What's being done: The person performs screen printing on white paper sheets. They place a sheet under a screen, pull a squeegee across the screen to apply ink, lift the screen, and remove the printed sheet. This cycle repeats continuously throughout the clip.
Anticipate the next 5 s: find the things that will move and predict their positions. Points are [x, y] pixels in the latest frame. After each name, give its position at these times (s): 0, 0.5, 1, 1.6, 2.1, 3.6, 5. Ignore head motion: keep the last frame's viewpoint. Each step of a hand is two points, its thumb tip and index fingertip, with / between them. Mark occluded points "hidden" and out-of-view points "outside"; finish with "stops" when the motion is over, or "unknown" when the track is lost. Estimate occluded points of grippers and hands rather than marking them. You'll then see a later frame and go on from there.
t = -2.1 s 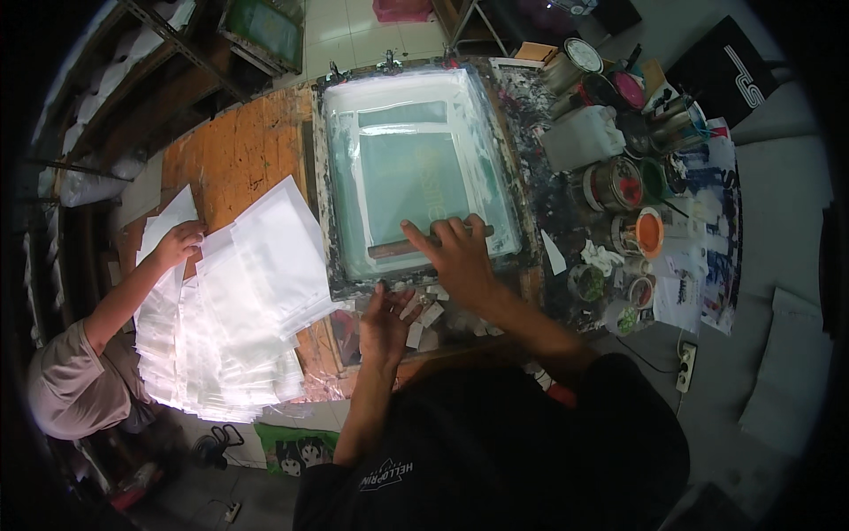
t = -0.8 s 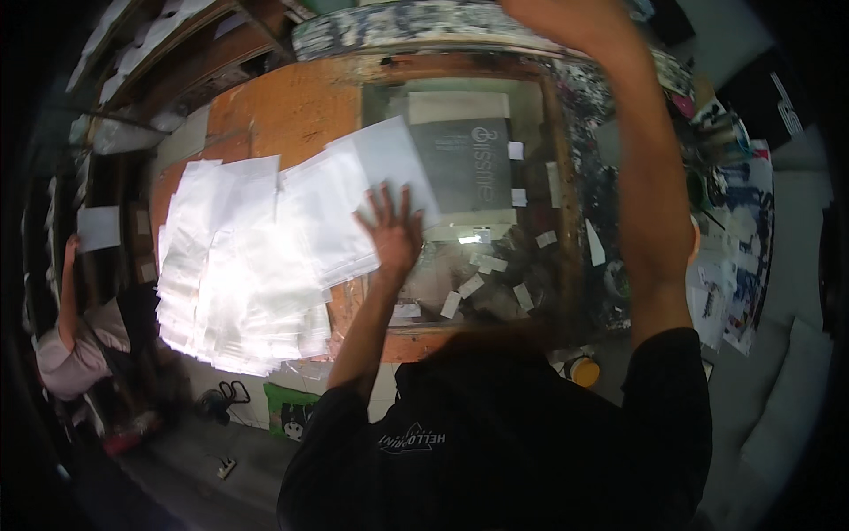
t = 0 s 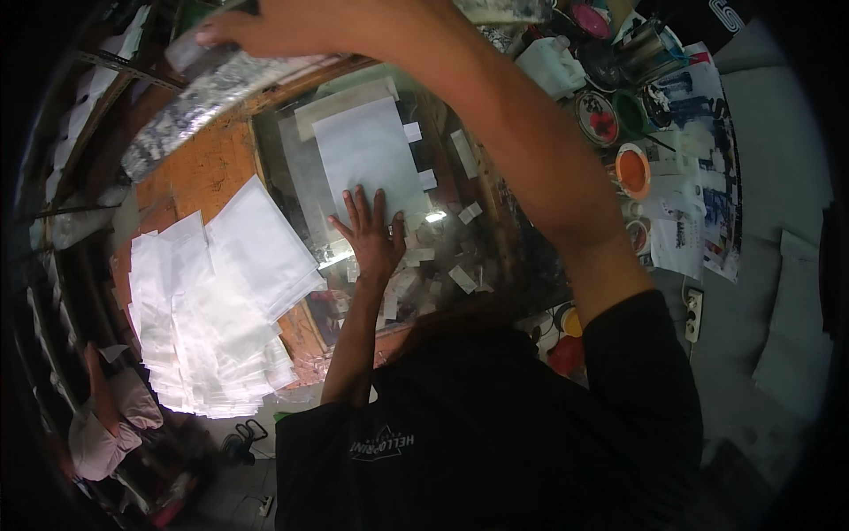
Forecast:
screen printing frame: [305, 60] [364, 149] [363, 154] [363, 151] [307, 78] [290, 54] [365, 146]
wooden squeegee: [239, 29] [368, 101] [363, 132] [377, 223] [253, 42] [226, 27] [375, 199]
white sheet: [369, 159] hidden hidden hidden [372, 171] [177, 248] [177, 248]
white sheet: [265, 246] [265, 246] [265, 246] [265, 246] [265, 246] [375, 160] hidden
left hand: [395, 215]/[377, 192] [346, 260]/[361, 255] [345, 266]/[362, 261] [340, 274]/[348, 267] [310, 137]/[300, 130] [398, 210]/[379, 187] [346, 257]/[364, 253]
right hand: [241, 16]/[291, 26] [380, 108]/[365, 99] [374, 142]/[358, 135] [376, 236]/[359, 212] [225, 39]/[281, 29] outside/[286, 4] [383, 205]/[353, 186]

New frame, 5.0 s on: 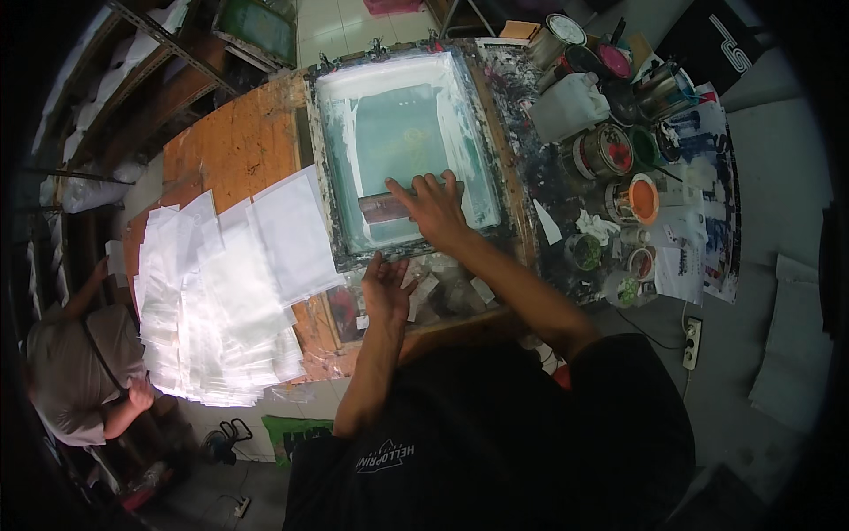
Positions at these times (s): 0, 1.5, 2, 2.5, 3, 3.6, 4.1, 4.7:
screen printing frame: [405, 153] [384, 55] [355, 35] [372, 48] [366, 33] [362, 50] [373, 59] [405, 153]
wooden squeegee: [411, 202] [362, 11] [348, 5] outside outside [326, 3] [334, 12] [416, 175]
white sheet: hidden [404, 172] [231, 203] [210, 222] stops
white sheet: [297, 236] [297, 236] [297, 236] [344, 190] [410, 160] [408, 161] [409, 174] hidden
white sheet: hidden hidden hidden [307, 207] [332, 176] [303, 216] [298, 221] [298, 221]
left hand: [375, 255]/[389, 256] [342, 145]/[339, 139] [190, 231]/[185, 235] [406, 201]/[390, 178] [370, 195]/[350, 177] [362, 218]/[340, 198] [424, 225]/[403, 199] [365, 266]/[380, 258]
right hand: [418, 209]/[393, 187] [340, 10]/outside outside outside outside outside outside/[384, 2] [423, 181]/[415, 166]

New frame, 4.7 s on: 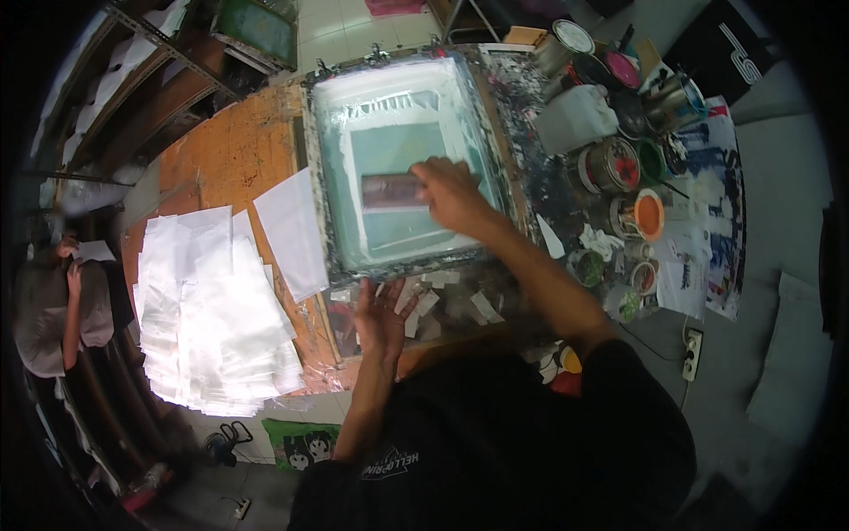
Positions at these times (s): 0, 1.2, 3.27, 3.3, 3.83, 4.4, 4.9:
screen printing frame: [405, 166] [405, 170] [381, 76] [371, 75] [403, 169] stops
wooden squeegee: [415, 190] [417, 240] [313, 39] [312, 41] [417, 223] [401, 178] [405, 187]
white sheet: [295, 232] [295, 232] [402, 187] [402, 186] hidden hidden hidden
left hand: [363, 283]/[378, 273] [364, 284]/[376, 278] [423, 243]/[409, 219] [423, 243]/[410, 218] [374, 272]/[383, 269] [371, 274]/[383, 278] [371, 277]/[384, 281]
right hand: [422, 196]/[415, 181] [422, 252]/[407, 234] [324, 11]/[371, 25] [322, 12]/[370, 24] [419, 228]/[406, 201] [408, 180]/[383, 159] [413, 191]/[387, 169]

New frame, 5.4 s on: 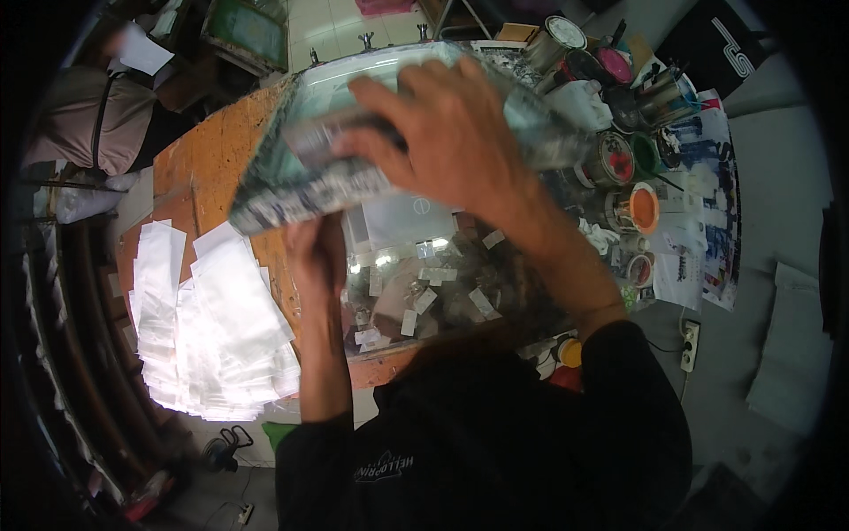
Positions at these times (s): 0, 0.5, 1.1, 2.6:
screen printing frame: [391, 133] [356, 44] [356, 55] [359, 56]
wooden squeegee: [385, 133] hidden hidden [301, 3]
white sheet: [405, 219] [383, 180] [199, 238] [199, 238]
white sheet: hidden hidden [279, 284] [375, 176]
left hand: [313, 207]/[315, 182] [317, 166]/[317, 163] [302, 301]/[270, 295] [403, 220]/[367, 201]
right hand: [347, 148]/[360, 88] outside outside outside/[393, 5]

